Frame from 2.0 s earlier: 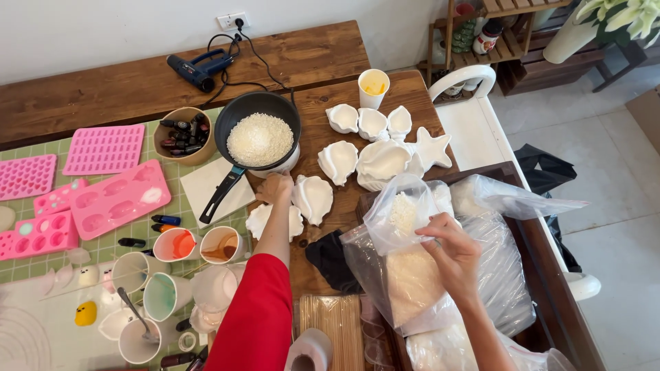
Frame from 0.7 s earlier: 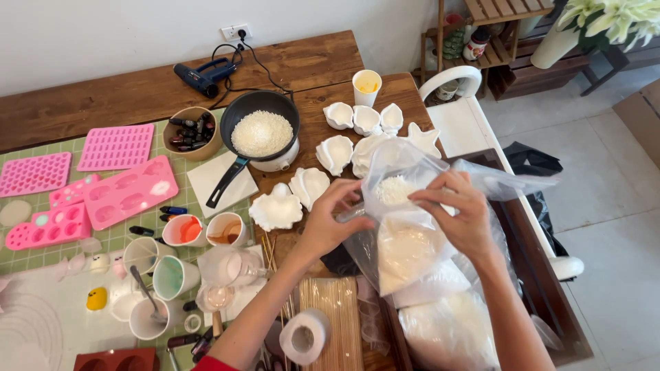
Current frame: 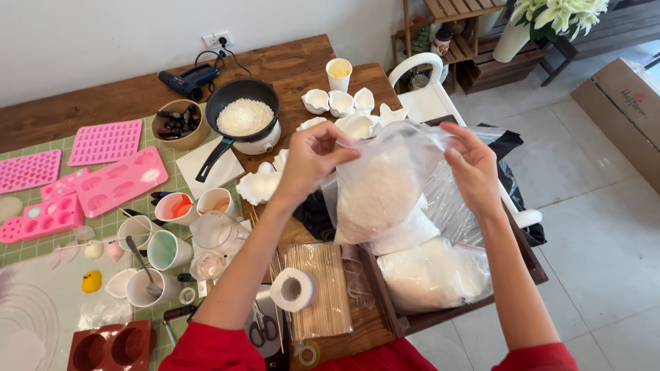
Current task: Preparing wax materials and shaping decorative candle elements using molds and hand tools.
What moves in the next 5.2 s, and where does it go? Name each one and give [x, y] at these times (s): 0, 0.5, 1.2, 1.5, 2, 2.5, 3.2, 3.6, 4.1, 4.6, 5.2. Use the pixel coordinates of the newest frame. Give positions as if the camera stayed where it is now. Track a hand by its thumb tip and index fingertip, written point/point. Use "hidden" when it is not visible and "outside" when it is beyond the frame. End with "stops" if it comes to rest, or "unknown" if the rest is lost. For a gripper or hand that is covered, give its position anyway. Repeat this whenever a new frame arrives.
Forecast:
clear zip bag of wax pellets: [379, 188] [385, 192] [388, 195] [386, 197] [387, 199] [389, 200] [392, 204] [394, 204] [394, 205] [395, 207] [391, 210]
left hand: [358, 153]/[347, 147] [343, 168]/[345, 165] [352, 174]/[347, 171] [351, 176]/[348, 173] [359, 173]/[357, 167] [370, 173]/[362, 174] [384, 167]/[378, 169] [395, 167]/[388, 169] [402, 163]/[396, 161] [414, 168]/[401, 163] [413, 161]/[405, 162]
right hand: [443, 153]/[440, 127] [463, 139]/[459, 135] [466, 136]/[457, 136] [462, 138]/[456, 137] [471, 133]/[463, 136] [463, 139]/[453, 132] [467, 141]/[457, 132] [457, 145]/[451, 136] [449, 144]/[445, 139] [444, 148]/[439, 139] [438, 151]/[436, 153]

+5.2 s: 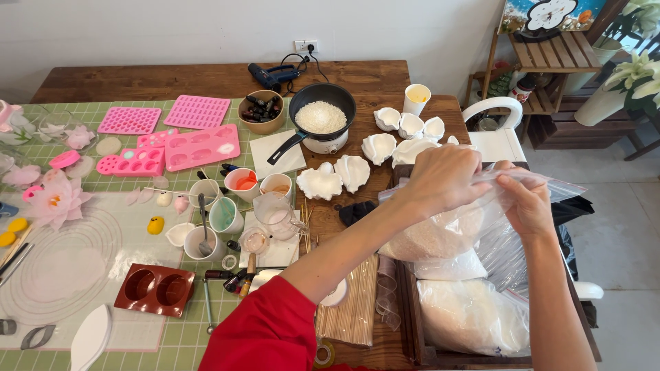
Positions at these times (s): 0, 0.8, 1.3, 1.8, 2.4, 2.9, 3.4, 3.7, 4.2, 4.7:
clear zip bag of wax pellets: [441, 225] [443, 225] [444, 226] [445, 226] [447, 225] [448, 228] [452, 230] [451, 228] [454, 217] [526, 243]
left hand: [477, 180]/[468, 180] [475, 184]/[472, 181] [486, 185]/[479, 182] [485, 183]/[483, 185] [488, 183]/[489, 183] [510, 181]/[501, 181] [518, 175]/[511, 172] [473, 182]/[466, 183] [437, 210]/[440, 217] [504, 240]/[486, 253]
right hand: [502, 179]/[499, 181] [502, 179]/[495, 175] [508, 176]/[502, 178] [522, 177]/[515, 176] [533, 175]/[529, 177] [528, 175]/[521, 177] [525, 166]/[518, 171] [526, 155]/[518, 156] [559, 155]/[549, 159] [573, 161]/[570, 170]

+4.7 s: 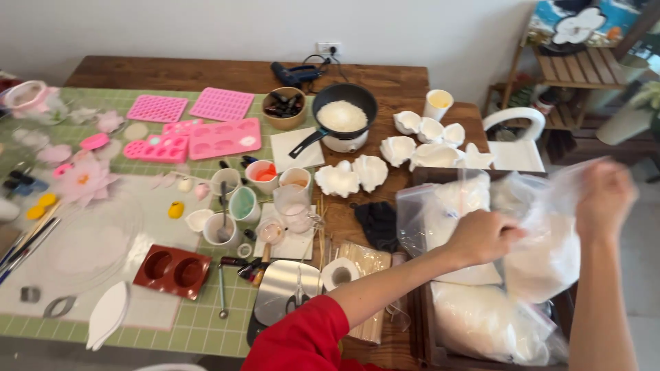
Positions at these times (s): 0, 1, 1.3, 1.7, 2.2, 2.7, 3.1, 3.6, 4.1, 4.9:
clear zip bag of wax pellets: [542, 242] [465, 228] hidden hidden hidden hidden hidden hidden hidden hidden
pink mold with six round cavities: [165, 148] [165, 148] [165, 148] [165, 148] [165, 148] [165, 148] [165, 148] [171, 146] [157, 138] [121, 315]
teal wax macaron: [154, 141] [154, 141] [154, 141] [154, 141] [154, 141] [154, 141] [154, 141] [157, 139] [141, 132] [91, 302]
left hand: [521, 237]/[502, 248] [337, 249]/[337, 246] [224, 250]/[232, 245] [128, 263]/[131, 264] [101, 269]/[105, 270] [109, 176]/[114, 172] [173, 135]/[172, 129] [183, 139]/[175, 127] [166, 123]/[158, 109] [142, 282]/[152, 260]
right hand: [596, 166]/[592, 175] [407, 182]/[409, 178] [239, 220]/[237, 212] [175, 255]/[179, 251] [148, 256]/[151, 259] [119, 243]/[121, 250] [145, 249]/[148, 253] [168, 268]/[171, 272] [164, 276]/[166, 281] [195, 268]/[185, 264]

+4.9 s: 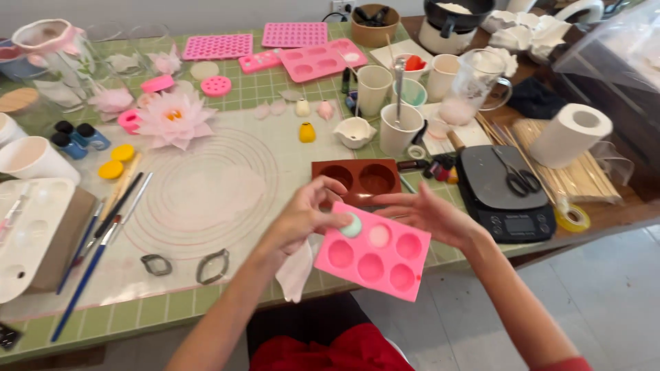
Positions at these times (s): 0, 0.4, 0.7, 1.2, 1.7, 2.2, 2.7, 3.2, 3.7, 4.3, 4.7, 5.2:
pink mold with six round cavities: [373, 250] [388, 256] [388, 250] [389, 250] [391, 258] [385, 262] [386, 261] [394, 253] [388, 270] stops
teal wax macaron: [350, 225] [369, 239] [367, 231] [367, 234] [364, 238] [368, 239] [370, 238] [412, 202] [383, 227] [385, 230] [377, 225] [361, 238]
left hand: [348, 220]/[344, 191] [366, 228]/[350, 209] [364, 234]/[345, 218] [348, 231]/[338, 225] [346, 229]/[340, 231] [344, 232]/[338, 237] [351, 230]/[343, 235] [364, 240]/[354, 235] [386, 235]/[381, 205] [395, 246]/[378, 203] [378, 227]/[373, 203] [367, 247]/[364, 206]
right hand: [427, 175]/[382, 191] [371, 225]/[366, 228] [372, 219]/[370, 224] [377, 217]/[366, 225] [372, 227]/[366, 215] [357, 251]/[377, 222] [372, 238]/[367, 220] [434, 184]/[407, 202] [402, 213]/[376, 208] [399, 229]/[390, 210] [388, 230]/[383, 209] [389, 225]/[367, 215]

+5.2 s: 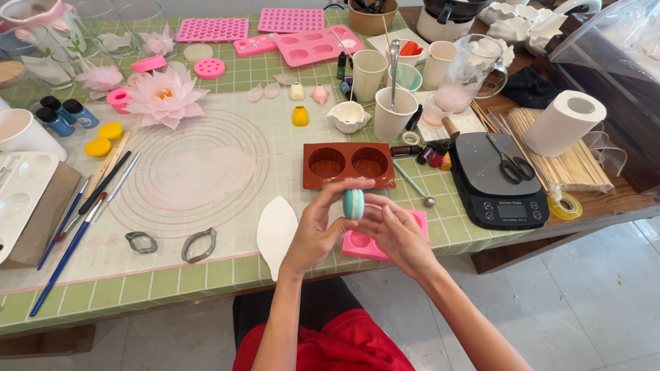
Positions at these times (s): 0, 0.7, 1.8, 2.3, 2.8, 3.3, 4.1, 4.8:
pink mold with six round cavities: [373, 239] [383, 235] [379, 217] [215, 74] [236, 67] [248, 70] stops
teal wax macaron: [354, 204] [415, 176] [461, 174] [346, 122] [346, 138] [359, 135] [340, 137] [345, 153]
left hand: [361, 224]/[360, 182] [349, 224]/[340, 219] [339, 207]/[343, 186] [166, 76]/[173, 68] [209, 65]/[204, 66] [222, 75]/[221, 73] [232, 53]/[233, 49] [267, 71]/[259, 38]
right hand: [385, 206]/[364, 195] [415, 189]/[421, 161] [477, 177]/[453, 171] [351, 119]/[336, 116] [350, 135]/[338, 133] [371, 131]/[353, 127] [357, 129]/[339, 124] [363, 147]/[342, 143]

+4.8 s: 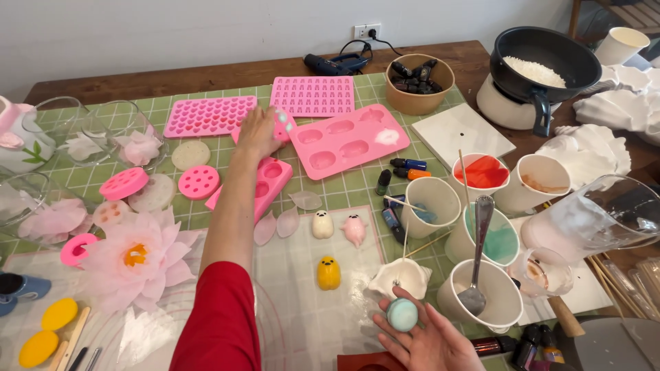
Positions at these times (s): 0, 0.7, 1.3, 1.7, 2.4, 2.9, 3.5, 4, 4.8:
teal wax macaron: [402, 314] [406, 308] outside outside outside stops
small pink mold with tiny shapes: [276, 125] [336, 264] outside outside outside outside outside stops
large metal petal cutter: outside outside outside outside outside outside [188, 350] [237, 352] [242, 354]
right hand: [431, 308]/[395, 290] [429, 297]/[393, 282] outside outside outside outside outside outside outside

